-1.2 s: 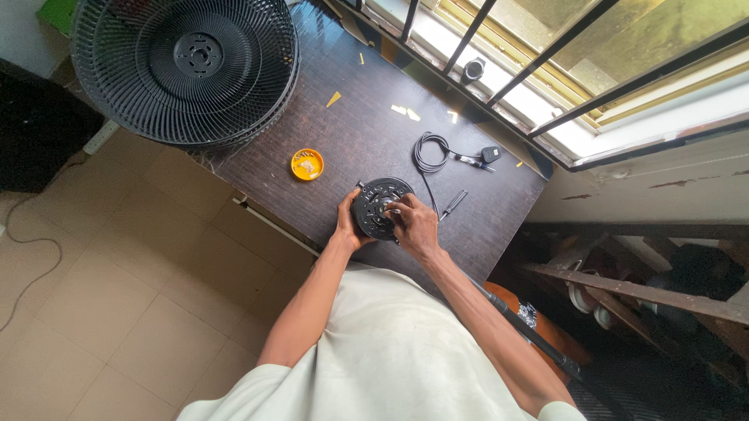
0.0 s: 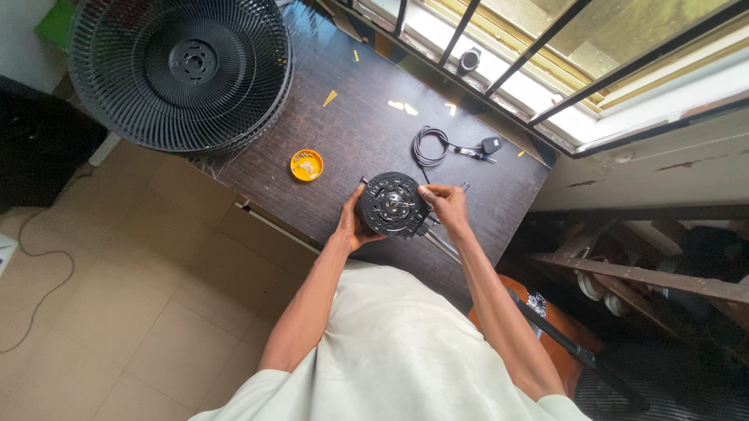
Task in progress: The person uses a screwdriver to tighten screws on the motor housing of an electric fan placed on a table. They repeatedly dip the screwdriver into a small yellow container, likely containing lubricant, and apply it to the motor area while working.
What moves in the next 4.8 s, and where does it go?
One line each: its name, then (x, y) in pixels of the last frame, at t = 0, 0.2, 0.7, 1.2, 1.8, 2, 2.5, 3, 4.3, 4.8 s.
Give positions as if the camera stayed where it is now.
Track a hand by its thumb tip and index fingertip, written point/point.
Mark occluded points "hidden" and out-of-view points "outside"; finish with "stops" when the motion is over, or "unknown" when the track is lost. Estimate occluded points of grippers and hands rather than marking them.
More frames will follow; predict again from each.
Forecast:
left hand: (357, 184)/(382, 196) (355, 186)/(379, 194) (344, 186)/(376, 195) (376, 203)/(377, 204) (367, 212)/(371, 215) (363, 208)/(357, 201) (363, 189)/(364, 177) (365, 187)/(367, 181) (373, 204)/(358, 204) (390, 208)/(386, 186)
right hand: (421, 191)/(421, 187) (420, 189)/(419, 189) (416, 188)/(418, 187) (414, 201)/(419, 196) (411, 203)/(417, 201) (414, 200)/(417, 201) (400, 175)/(404, 169) (400, 175)/(404, 170) (420, 199)/(422, 198) (431, 206)/(435, 197)

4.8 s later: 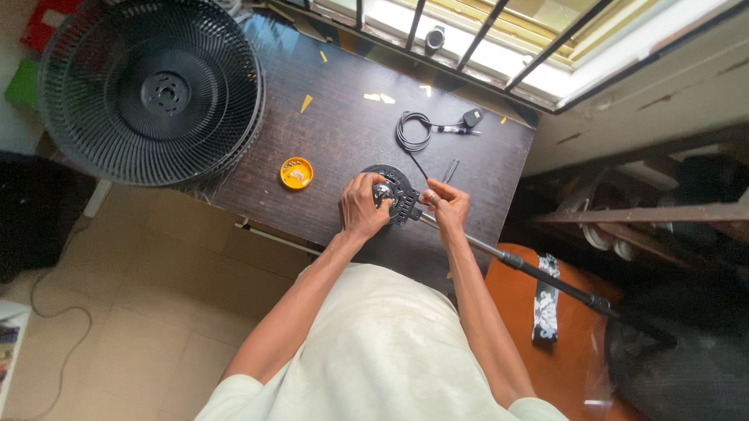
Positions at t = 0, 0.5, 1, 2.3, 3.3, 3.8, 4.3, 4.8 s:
small clear-handled screwdriver: (453, 130) (453, 130) (453, 130) (458, 131) (474, 162) (447, 197) (443, 189) (441, 190)
left hand: (389, 202)/(380, 182) (392, 222)/(383, 167) (394, 224)/(385, 169) (407, 222)/(392, 156) (403, 221)/(389, 158) (399, 220)/(381, 159) stops
right hand: (428, 192)/(430, 182) (422, 193)/(423, 191) (417, 195)/(418, 195) (457, 146)/(461, 132) (482, 150)/(475, 159) (440, 195)/(439, 184) (433, 188)/(439, 186) (431, 190)/(438, 187)

